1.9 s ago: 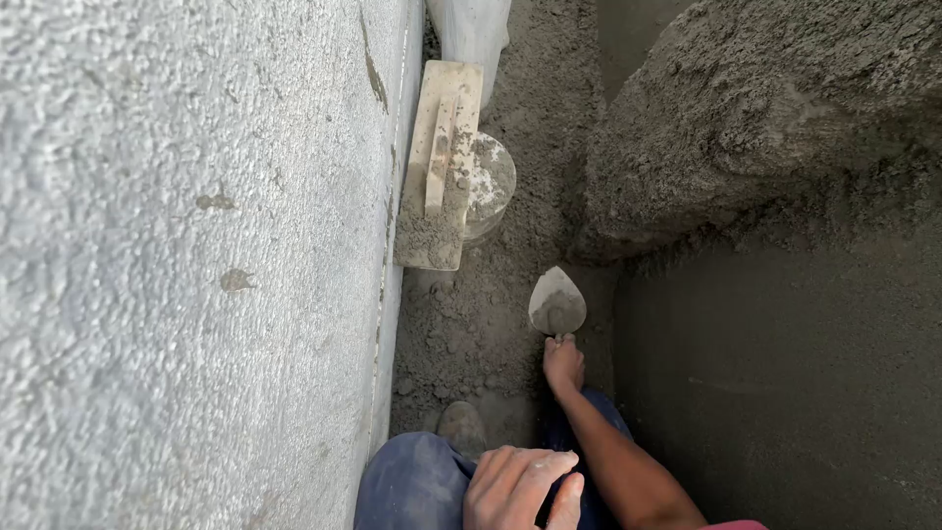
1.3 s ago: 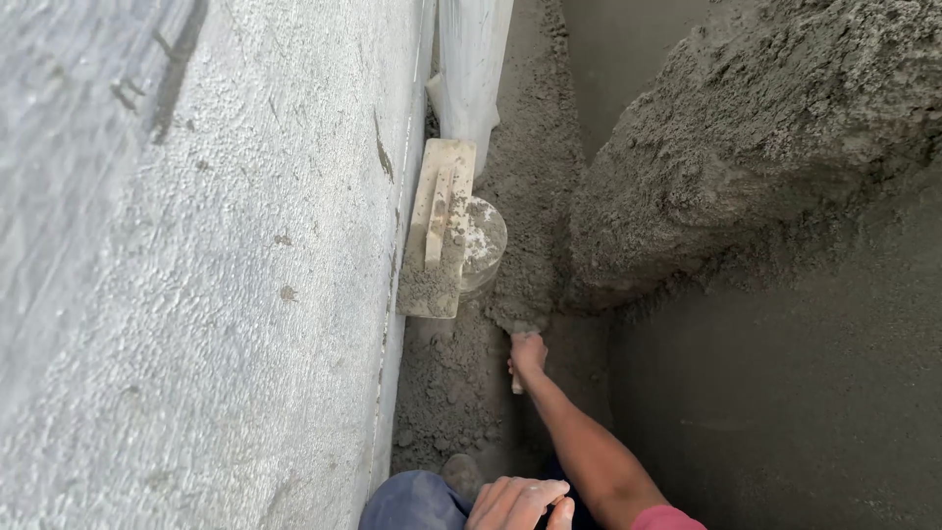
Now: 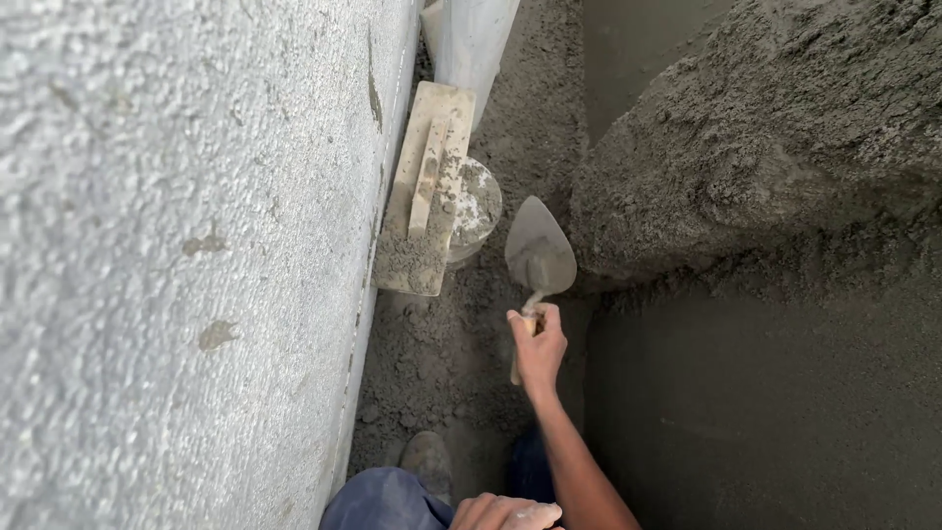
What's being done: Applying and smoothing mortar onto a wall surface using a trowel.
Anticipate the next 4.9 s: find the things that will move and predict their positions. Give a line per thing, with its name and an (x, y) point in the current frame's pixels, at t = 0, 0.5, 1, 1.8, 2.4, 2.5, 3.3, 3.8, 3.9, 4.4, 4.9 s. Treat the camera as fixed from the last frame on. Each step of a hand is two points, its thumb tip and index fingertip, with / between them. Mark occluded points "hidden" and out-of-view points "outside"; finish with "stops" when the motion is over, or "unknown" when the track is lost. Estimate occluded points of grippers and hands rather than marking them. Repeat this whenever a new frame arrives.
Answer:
pointed steel trowel with wooden handle: (537, 277) (510, 263) (531, 239) (590, 232) (447, 373) (454, 358) (516, 307) (582, 203) (594, 191) (649, 163) (523, 329)
right hand: (513, 311)/(531, 310) (476, 271)/(485, 270) (502, 246)/(504, 246) (548, 248)/(563, 251) (434, 402)/(447, 410) (437, 385)/(451, 394) (488, 326)/(502, 329) (541, 209)/(546, 220) (553, 193)/(555, 200) (591, 171)/(602, 182) (478, 362)/(485, 370)

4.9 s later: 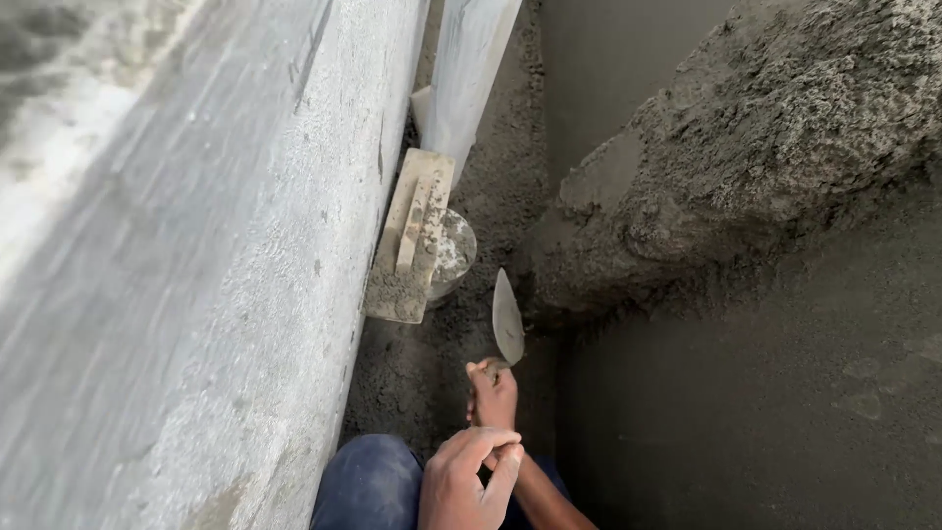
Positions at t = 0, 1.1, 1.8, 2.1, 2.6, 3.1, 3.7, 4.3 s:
pointed steel trowel with wooden handle: (508, 336) (504, 294) (634, 146) (642, 171) (625, 259) (436, 411) (515, 394) (541, 401)
left hand: (514, 449)/(511, 436) (509, 446)/(506, 439) (491, 421)/(491, 415) (488, 418)/(488, 413) (496, 424)/(496, 416) (501, 425)/(502, 416) (491, 434)/(491, 427) (491, 439)/(493, 433)
right hand: (470, 365)/(477, 372) (477, 309)/(483, 313) (578, 155)/(582, 168) (588, 180)/(594, 191) (562, 269)/(569, 282) (444, 468)/(435, 469) (489, 409)/(495, 420) (511, 402)/(518, 414)

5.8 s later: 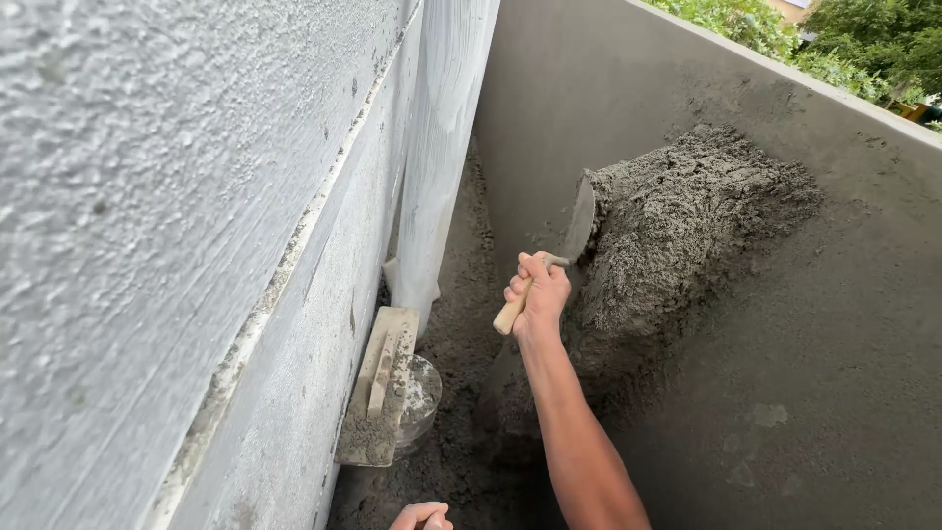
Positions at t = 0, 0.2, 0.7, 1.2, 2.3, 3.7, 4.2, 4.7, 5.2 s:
pointed steel trowel with wooden handle: (571, 243) (573, 244) (583, 279) (459, 502) (528, 512) (585, 211) (514, 389) outside (449, 513)
left hand: (435, 508)/(437, 502) (436, 512)/(439, 504) (443, 513)/(448, 503) (444, 523)/(450, 513) outside unknown
right hand: (523, 254)/(535, 262) (529, 252)/(541, 258) (536, 292)/(545, 299) outside outside (536, 217)/(545, 226) (471, 416)/(479, 418) outside outside

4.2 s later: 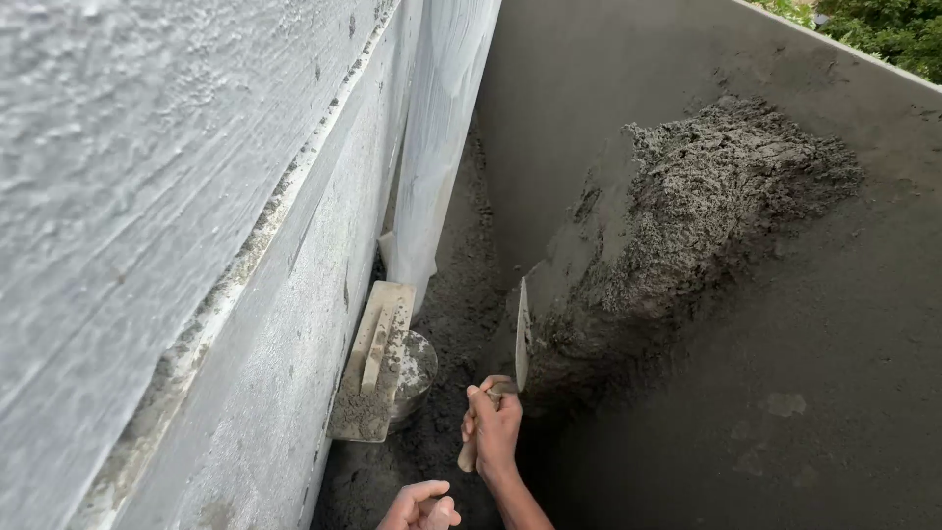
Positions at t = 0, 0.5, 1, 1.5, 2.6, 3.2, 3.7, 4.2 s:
pointed steel trowel with wooden handle: (518, 365) (427, 498) (449, 478) (466, 466) (408, 521) (382, 480) (434, 460) (463, 447)
left hand: (442, 506)/(441, 487) (445, 492)/(444, 478) (441, 503)/(441, 495) (437, 506)/(444, 500) outside/(379, 518) outside/(393, 504) outside/(394, 501) outside/(382, 501)
right hand: (474, 391)/(481, 393) outside (444, 517)/(448, 513) (458, 500)/(463, 499) outside/(428, 524) (394, 503)/(389, 498) (431, 482)/(428, 475) (463, 464)/(459, 459)

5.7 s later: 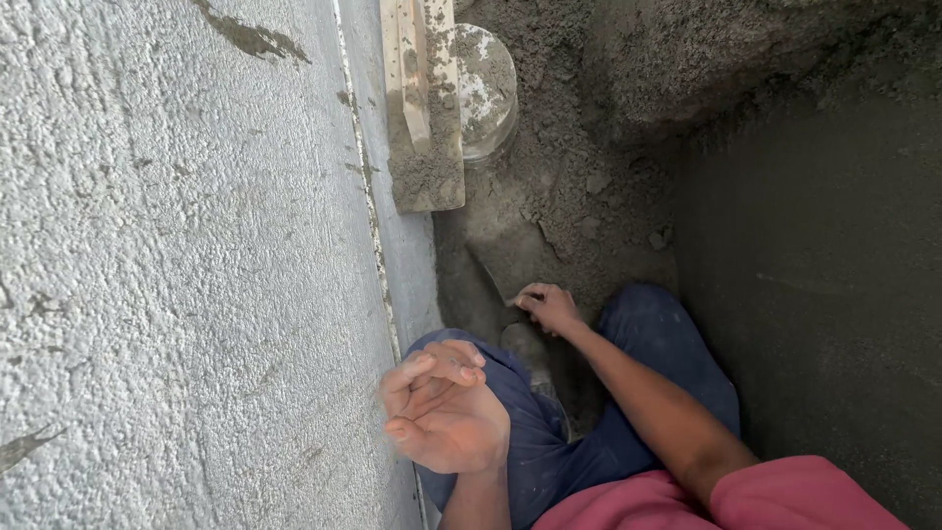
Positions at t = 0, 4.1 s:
pointed steel trowel with wooden handle: (497, 289) (575, 229)
right hand: (520, 302)/(520, 301) (597, 245)/(618, 231)

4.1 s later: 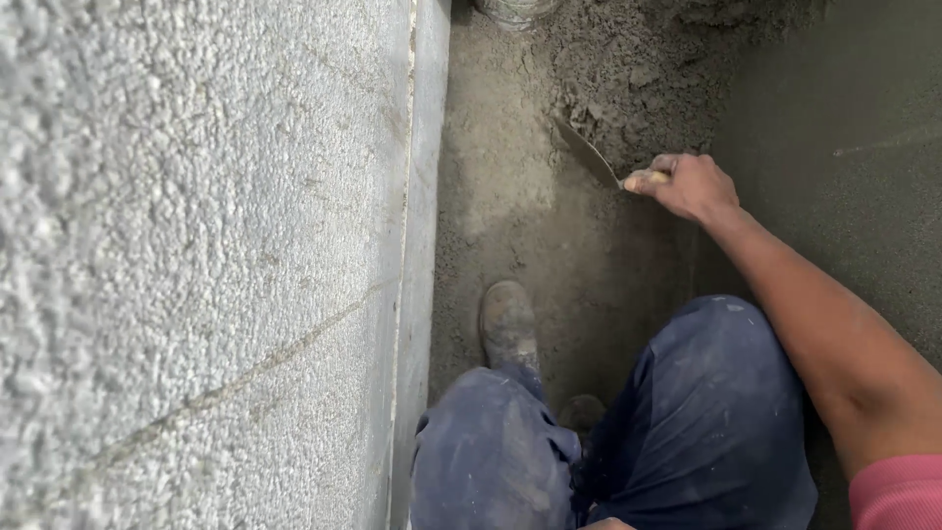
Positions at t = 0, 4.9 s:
pointed steel trowel with wooden handle: (603, 166) (586, 155)
right hand: (629, 183)/(653, 173) (576, 190)/(575, 206)

